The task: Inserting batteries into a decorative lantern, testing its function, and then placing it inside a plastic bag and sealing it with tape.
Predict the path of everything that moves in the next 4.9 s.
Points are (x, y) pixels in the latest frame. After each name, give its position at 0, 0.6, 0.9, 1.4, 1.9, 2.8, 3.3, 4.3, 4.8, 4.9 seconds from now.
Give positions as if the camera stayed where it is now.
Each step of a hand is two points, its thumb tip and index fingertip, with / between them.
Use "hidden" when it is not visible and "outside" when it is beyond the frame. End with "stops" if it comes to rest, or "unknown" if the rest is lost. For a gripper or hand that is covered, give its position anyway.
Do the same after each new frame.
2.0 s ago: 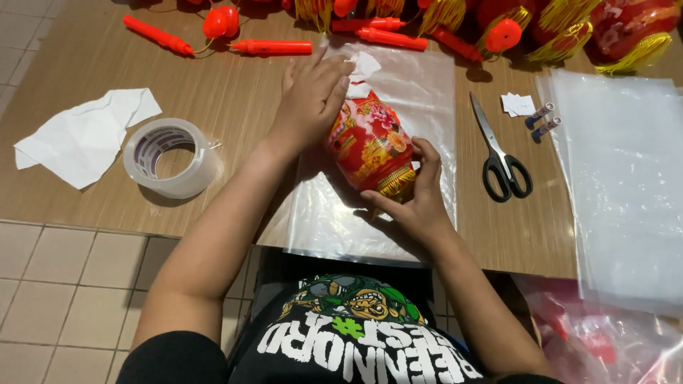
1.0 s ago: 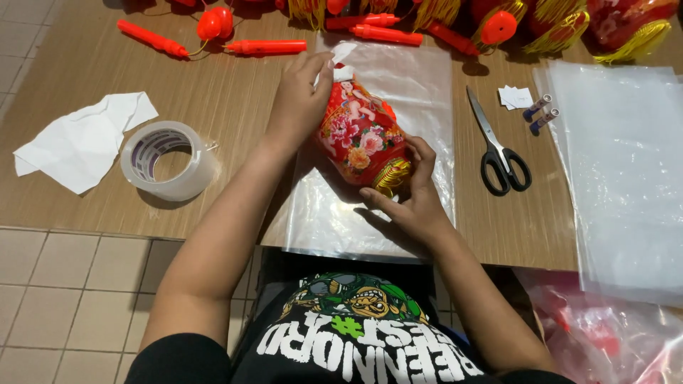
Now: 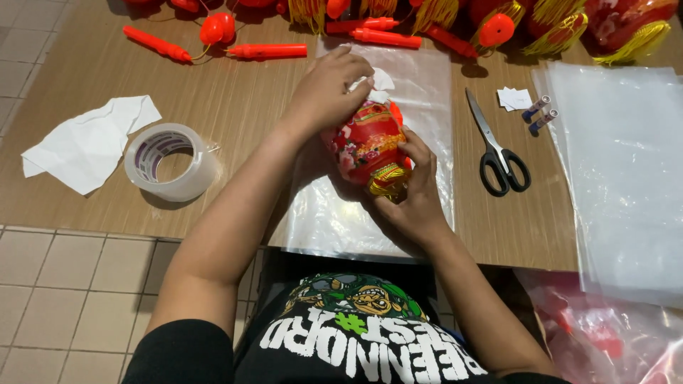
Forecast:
red decorative lantern with gold tassel and handle: (365, 134) (365, 133) (359, 117) (364, 136) (362, 114) (349, 141) (340, 123) (350, 140) (351, 117) (351, 120)
small crumpled white tissue: (376, 85) (339, 85) (407, 141) (365, 70) (408, 134) (336, 79) (396, 149) (320, 82) (411, 145) (409, 129)
left hand: (371, 82)/(372, 76) (339, 102)/(333, 64) (392, 172)/(411, 141) (353, 71)/(359, 66) (391, 163)/(408, 134) (324, 79)/(333, 70) (382, 173)/(396, 142) (312, 84)/(313, 85) (402, 160)/(412, 138) (406, 140)/(405, 123)
right hand: (372, 192)/(399, 147) (368, 194)/(406, 139) (376, 201)/(411, 153) (367, 200)/(405, 144) (376, 198)/(410, 150) (353, 208)/(395, 136) (359, 210)/(395, 153) (358, 204)/(398, 140) (372, 207)/(406, 151) (367, 200)/(410, 138)

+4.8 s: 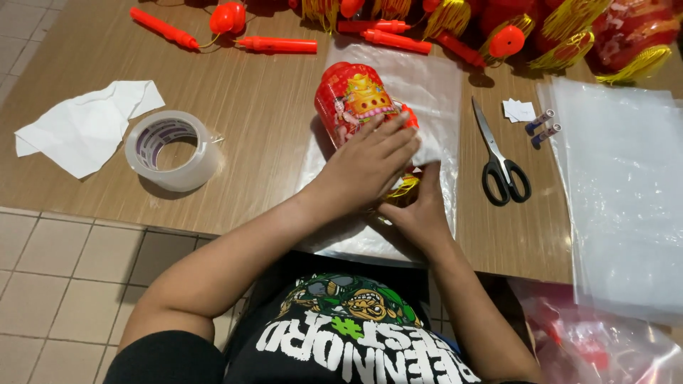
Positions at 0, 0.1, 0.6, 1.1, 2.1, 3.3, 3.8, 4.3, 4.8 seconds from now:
red decorative lantern with gold tassel and handle: (361, 117) (362, 120) (365, 138) (361, 143) (380, 137) (372, 146) (359, 145) (371, 116) (375, 140)
small crumpled white tissue: (420, 149) (419, 134) (354, 72) (336, 101) (390, 69) (406, 124) (356, 75) (416, 162) (390, 82)
left hand: (410, 164)/(421, 142) (415, 144)/(415, 127) (359, 64)/(359, 70) (328, 119)/(333, 104) (399, 70)/(394, 69) (421, 109)/(392, 119) (352, 73)/(353, 83) (414, 187)/(428, 146) (402, 81)/(394, 78)
right hand: (376, 209)/(413, 155) (372, 201)/(419, 142) (366, 203)/(403, 144) (362, 210)/(410, 143) (383, 201)/(418, 139) (374, 207)/(415, 142) (369, 214)/(404, 148) (372, 201)/(421, 143) (372, 205)/(411, 144)

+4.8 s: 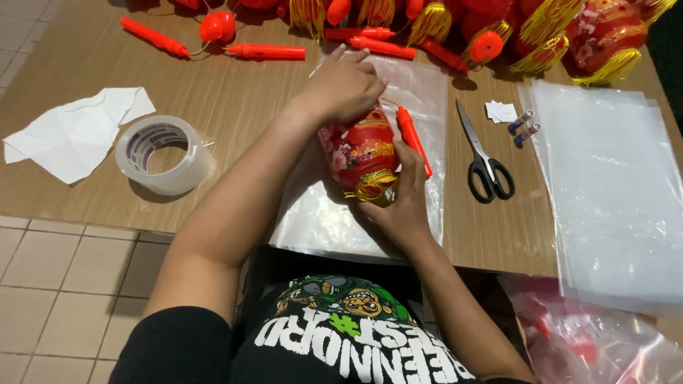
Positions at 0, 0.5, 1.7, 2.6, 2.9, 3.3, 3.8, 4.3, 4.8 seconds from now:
red decorative lantern with gold tassel and handle: (360, 139) (353, 133) (360, 134) (360, 125) (356, 113) (363, 109) (359, 139) (358, 137) (348, 109)
small crumpled white tissue: (374, 83) (322, 68) (385, 102) (373, 106) (414, 155) (408, 169) (370, 90) (343, 85) (394, 173)
left hand: (385, 82)/(378, 80) (328, 81)/(324, 58) (376, 84)/(373, 84) (356, 135)/(362, 116) (392, 183)/(406, 168) (404, 168)/(410, 158) (370, 71)/(372, 75) (334, 79)/(344, 54) (409, 166)/(410, 151)
right hand: (359, 202)/(394, 141) (354, 192)/(395, 135) (364, 199)/(398, 143) (360, 189)/(413, 135) (367, 192)/(407, 149) (377, 195)/(428, 136) (357, 197)/(395, 150) (360, 188)/(402, 136) (360, 195)/(413, 145)

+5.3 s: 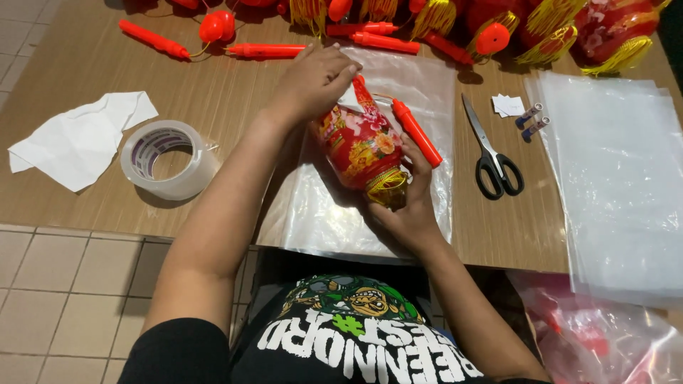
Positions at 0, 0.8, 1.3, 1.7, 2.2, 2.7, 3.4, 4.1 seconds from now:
red decorative lantern with gold tassel and handle: (357, 139) (359, 110) (366, 139) (354, 133) (353, 113) (361, 143) (368, 133) (386, 106)
small crumpled white tissue: (349, 96) (410, 159) (365, 96) (321, 100) (393, 181) (362, 104) (351, 147) (427, 149)
left hand: (355, 66)/(359, 70) (415, 168)/(422, 151) (376, 70)/(375, 71) (320, 76)/(326, 70) (419, 169)/(421, 160) (383, 73)/(369, 90) (367, 123)/(376, 93) (425, 148)/(437, 134)
right hand: (369, 200)/(403, 148) (368, 199)/(421, 143) (365, 197)/(407, 138) (362, 196)/(404, 139) (367, 198)/(422, 142) (362, 198)/(411, 144) (364, 197)/(410, 144) (385, 188)/(436, 132)

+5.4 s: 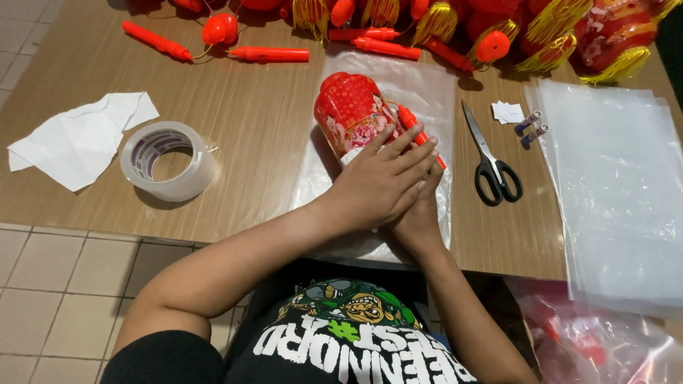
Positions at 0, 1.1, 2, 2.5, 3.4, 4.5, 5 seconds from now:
red decorative lantern with gold tassel and handle: (356, 122) (370, 142) (365, 142) (362, 161) (514, 189) (440, 293) (481, 336)
small crumpled white tissue: (354, 158) (310, 76) (275, 103) stops
clear plastic bag: (371, 169) (371, 169) (371, 169) (371, 169) (371, 169) (381, 147) (377, 146)
left hand: (426, 182)/(439, 156) (299, 45)/(315, 60) (356, 129)/(348, 85) (370, 170)/(367, 121) (329, 274)/(349, 223) (374, 164)/(387, 153) (374, 166)/(381, 160)
right hand: (377, 196)/(425, 151) (364, 199)/(419, 153) (417, 138)/(419, 132) (378, 162)/(386, 128) (573, 224)/(536, 180) (476, 336)/(454, 231) outside/(519, 270)

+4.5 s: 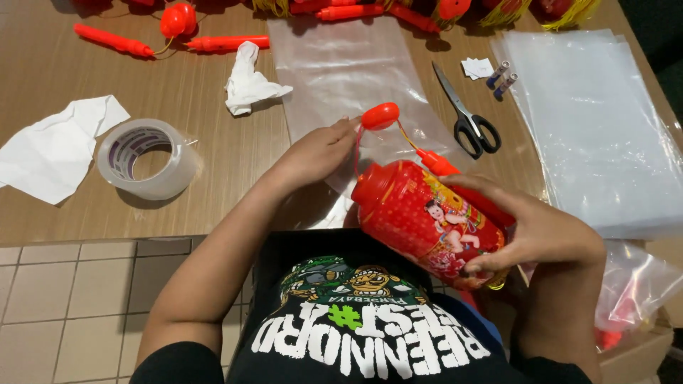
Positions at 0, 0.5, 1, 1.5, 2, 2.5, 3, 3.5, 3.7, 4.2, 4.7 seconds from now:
red decorative lantern with gold tassel and handle: (430, 224) (472, 253) (425, 207) (381, 132) (352, 69) (343, 82) stops
clear plastic bag: (357, 107) (354, 107) (358, 112) (385, 121) (380, 115) (363, 121) (362, 126) (358, 132) (363, 130) (353, 126) (353, 127)
left hand: (355, 129)/(366, 119) (355, 131)/(361, 127) (391, 145)/(404, 133) (467, 182)/(487, 153) (454, 210)/(483, 174) (409, 209)/(435, 183) (360, 189)/(377, 148) (292, 179)/(318, 147) (303, 177)/(323, 141) (282, 153)/(298, 144) (288, 157)/(310, 143)
right hand: (472, 272)/(439, 180) (556, 310)/(504, 204) (451, 244)/(438, 163) (420, 195)/(432, 149) (410, 167)/(423, 123) (395, 146)/(409, 103) (402, 206)/(409, 146) (484, 190)/(471, 165) (435, 172)/(432, 126) (431, 152)/(418, 136) (414, 165)/(400, 147)

